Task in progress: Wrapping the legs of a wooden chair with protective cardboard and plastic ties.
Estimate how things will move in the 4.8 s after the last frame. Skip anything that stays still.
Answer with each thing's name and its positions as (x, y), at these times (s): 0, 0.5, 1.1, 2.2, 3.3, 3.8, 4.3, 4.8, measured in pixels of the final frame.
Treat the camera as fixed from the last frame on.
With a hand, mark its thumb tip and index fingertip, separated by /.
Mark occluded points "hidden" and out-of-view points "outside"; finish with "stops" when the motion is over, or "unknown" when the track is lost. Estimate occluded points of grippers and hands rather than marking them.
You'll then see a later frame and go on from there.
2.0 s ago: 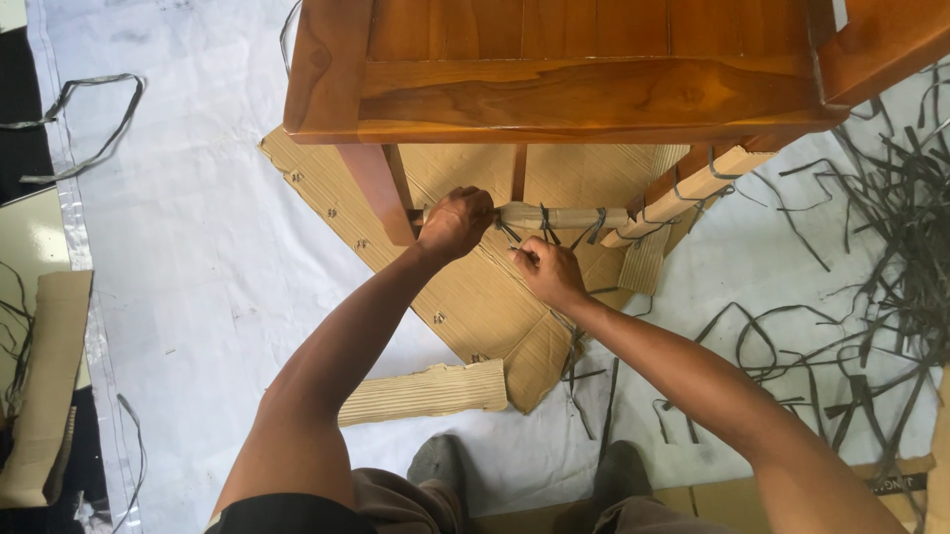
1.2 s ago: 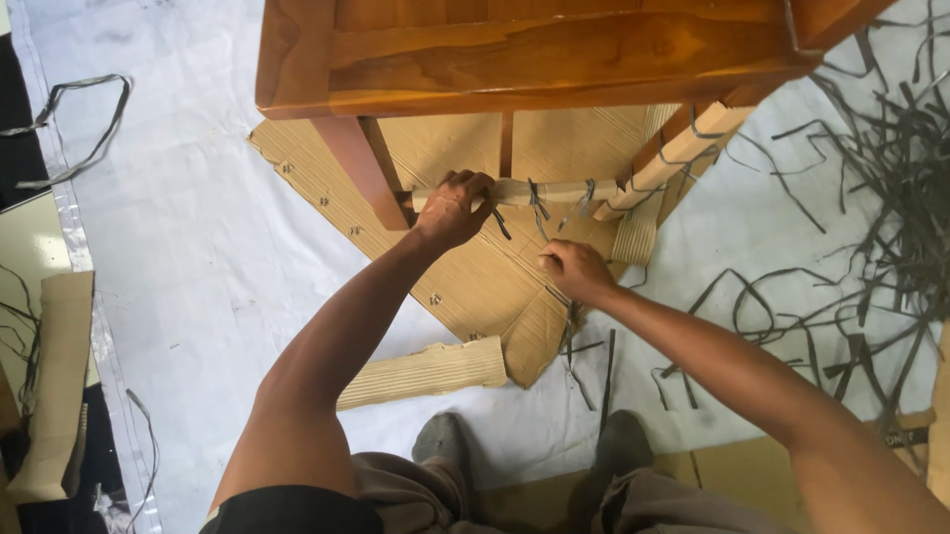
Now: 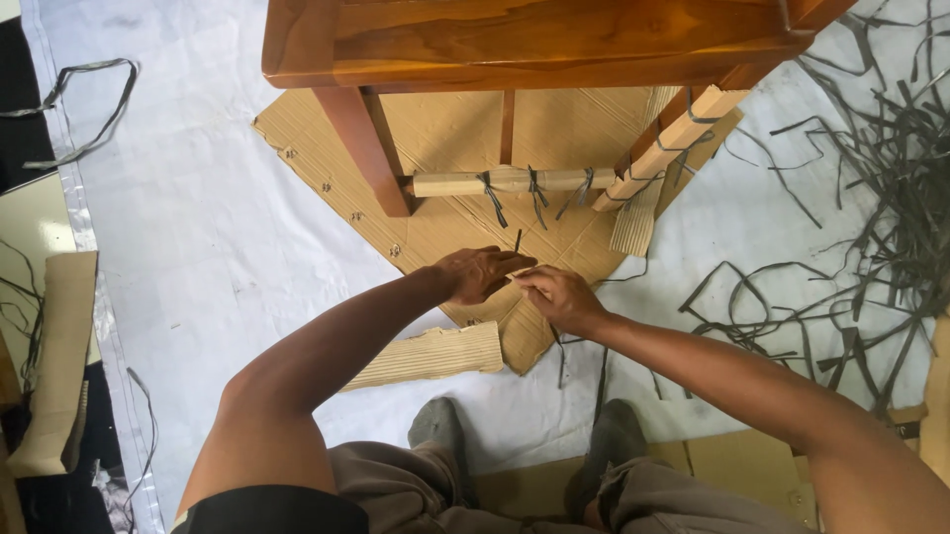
grey plastic tie: (531, 294) (527, 312) (478, 241) (447, 222) (444, 195) (426, 182) (438, 190) (435, 191)
left hand: (505, 278)/(531, 262) (429, 197)/(432, 190) (450, 197)/(459, 176) (456, 163)/(457, 173) (450, 164)/(452, 166) (441, 176)/(442, 175) (436, 182)/(436, 170) (446, 181)/(448, 179)
right hand: (530, 290)/(518, 284) (518, 277)/(512, 266) (480, 233)/(477, 227) (459, 202)/(463, 209) (463, 226)/(463, 228) (459, 220)/(456, 214) (476, 208)/(470, 199) (458, 224)/(456, 214)

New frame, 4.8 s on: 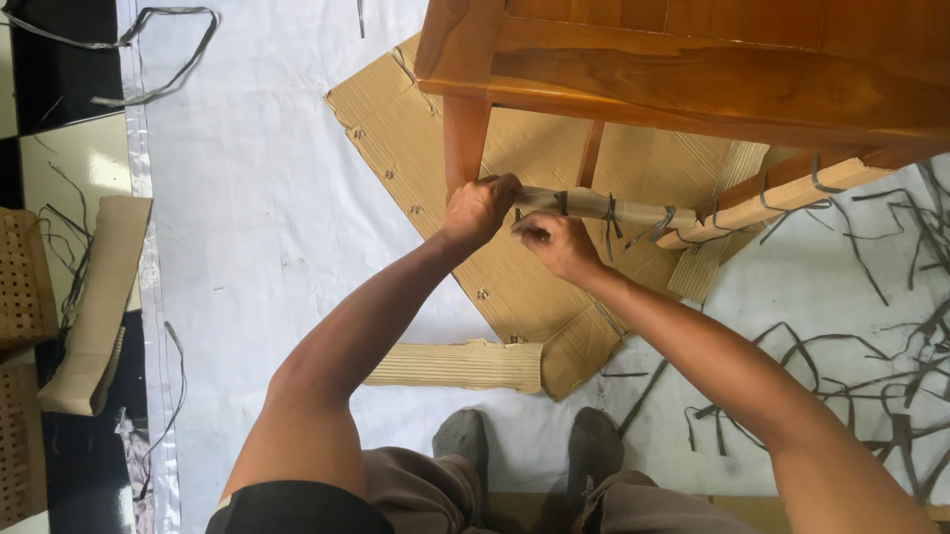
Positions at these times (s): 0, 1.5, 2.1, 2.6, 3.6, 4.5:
grey plastic tie: (517, 212) (520, 202) (533, 199) (520, 202) (530, 189) (522, 189)
left hand: (512, 196)/(515, 194) (512, 204)/(534, 183) (511, 186)/(511, 190) (509, 153)/(507, 158) (501, 200)/(502, 200) (510, 196)/(515, 190)
right hand: (518, 241)/(518, 232) (522, 212)/(522, 210) (525, 206)/(528, 205) (525, 221)/(518, 218) (534, 196)/(527, 190) (514, 195)/(515, 197)

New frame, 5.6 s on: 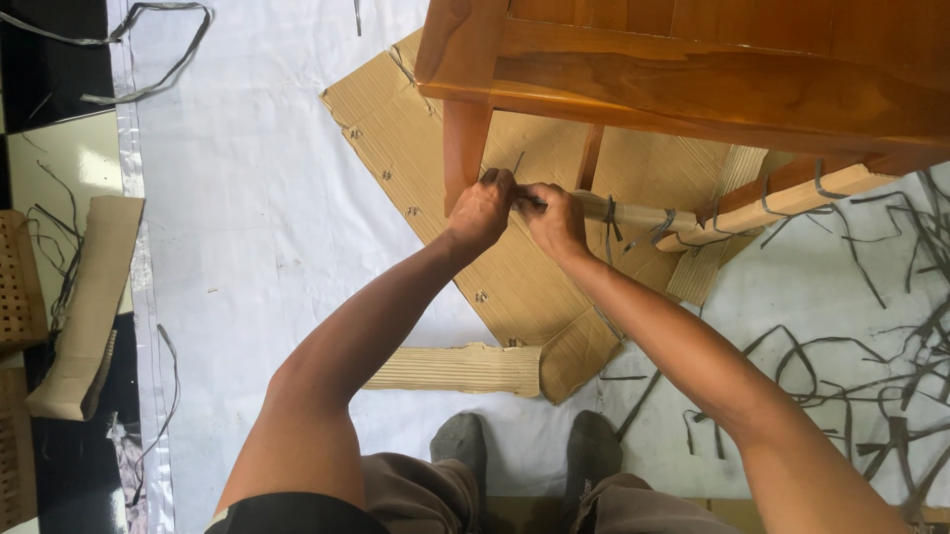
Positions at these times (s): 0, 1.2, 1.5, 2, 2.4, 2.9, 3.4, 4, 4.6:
grey plastic tie: (517, 187) (520, 196) (516, 194) (516, 196) (517, 201) (523, 210) (525, 211) (585, 251) (585, 251)
left hand: (510, 195)/(505, 194) (511, 194)/(514, 192) (508, 195)/(511, 193) (506, 195)/(508, 197) (498, 196)/(501, 188) (517, 191)/(508, 181) (510, 187)/(513, 183) (484, 209)/(464, 193) (500, 125)/(458, 78)
right hand: (514, 201)/(515, 195) (519, 200)/(517, 193) (517, 201)/(516, 194) (515, 203)/(519, 194) (513, 213)/(518, 208) (515, 227)/(518, 226) (512, 248)/(509, 244) (620, 208)/(615, 197) (828, 173)/(903, 159)

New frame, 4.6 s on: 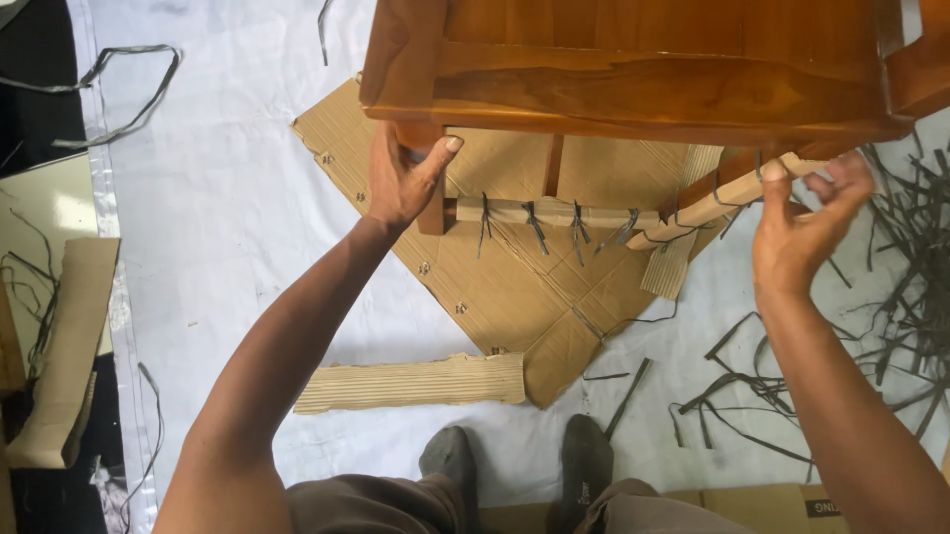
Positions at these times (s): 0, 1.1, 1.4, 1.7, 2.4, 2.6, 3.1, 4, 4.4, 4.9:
wooden chair: (631, 71) (645, 90) (639, 100) (633, 104) (616, 95) stops
long corrugated cardboard strip: (411, 383) (411, 383) (411, 383) (411, 383) (406, 381) (430, 368) (486, 338) (495, 245) (499, 232) (499, 234)
left hand: (460, 144)/(418, 101) (497, 187)/(459, 139) (521, 227)/(485, 185) (528, 245)/(501, 212) (435, 384)/(441, 362) (459, 352)/(457, 348) (503, 320)/(521, 325) (498, 265)/(474, 224) (536, 265)/(504, 215) (540, 270)/(526, 224)
right hand: (773, 172)/(837, 155) (797, 137)/(833, 125) (815, 136)/(863, 110) (814, 123)/(841, 96) (601, 298)/(599, 298) (577, 300)/(576, 297) (528, 336)/(511, 305) (530, 249)/(555, 246) (522, 251)/(544, 252) (692, 204)/(660, 193)

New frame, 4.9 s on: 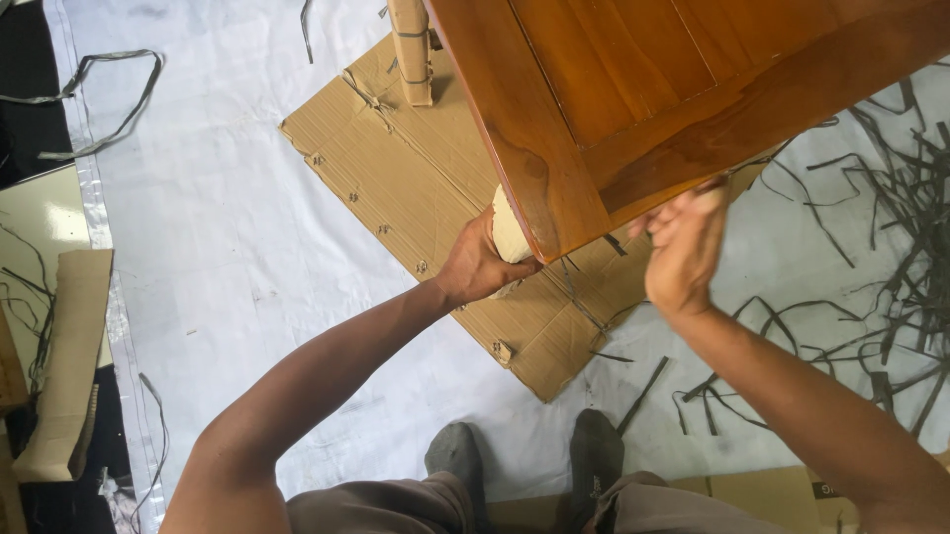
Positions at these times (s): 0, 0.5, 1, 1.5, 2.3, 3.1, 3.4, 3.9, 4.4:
wooden chair: (631, 92) (644, 101) (671, 110) (703, 108) (713, 99) stops
long corrugated cardboard strip: (508, 234) (513, 239) (542, 241) (583, 229) (565, 233) (570, 246) stops
narrow corrugated cardboard strip: (710, 231) (710, 231) (710, 231) (710, 231) (710, 231) (710, 231) (757, 189) (742, 199) (754, 177)
thin dark plastic tie: (676, 301) (676, 301) (676, 301) (676, 301) (676, 301) (676, 301) (676, 301) (676, 301) (649, 306)
left hand: (551, 270)/(534, 222) (539, 276)/(530, 224) (565, 273)/(553, 224) (598, 269)/(586, 205) (578, 275)/(524, 197) (562, 340)/(548, 324) (579, 341)/(566, 331) (572, 339)/(566, 330) (564, 342)/(559, 333)
right hand: (710, 201)/(674, 188) (813, 149)/(815, 104) (816, 130)/(825, 88) (883, 116)/(845, 67) (653, 237)/(653, 234) (673, 273)/(669, 260) (690, 242)/(690, 237) (687, 268)/(695, 247) (654, 310)/(649, 305)

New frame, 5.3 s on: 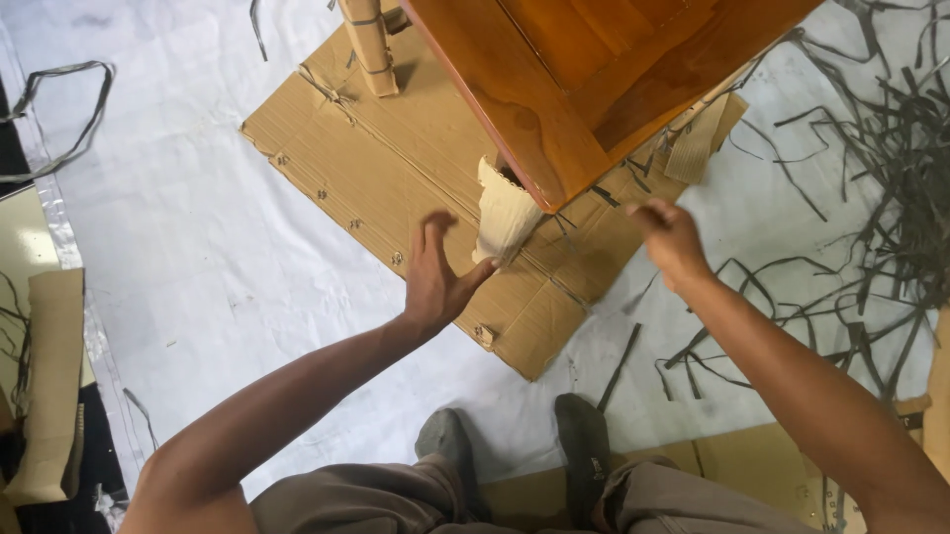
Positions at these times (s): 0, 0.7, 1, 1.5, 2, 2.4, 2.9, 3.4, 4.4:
long corrugated cardboard strip: (503, 218) (503, 198) (501, 199) (501, 205) (500, 209) (503, 194) stops
thin dark plastic tie: (638, 215) (529, 271) (528, 265) (466, 195) (475, 182) (478, 197) (474, 198) (516, 225) (497, 228)
left hand: (504, 259)/(463, 217) (542, 229)/(518, 177) (548, 231)/(527, 174) (529, 242)/(504, 148) (473, 196)/(471, 184) (488, 202)/(491, 209) (495, 202)/(500, 207) (508, 228)/(506, 232) (482, 243)/(492, 248)
right hand: (629, 212)/(631, 215) (547, 217)/(558, 234) (509, 226)/(522, 172) (508, 227)/(524, 160) (514, 220)/(521, 169) (512, 213)/(541, 168) (545, 231)/(540, 228) (496, 263)/(486, 266) (516, 227)/(508, 226)

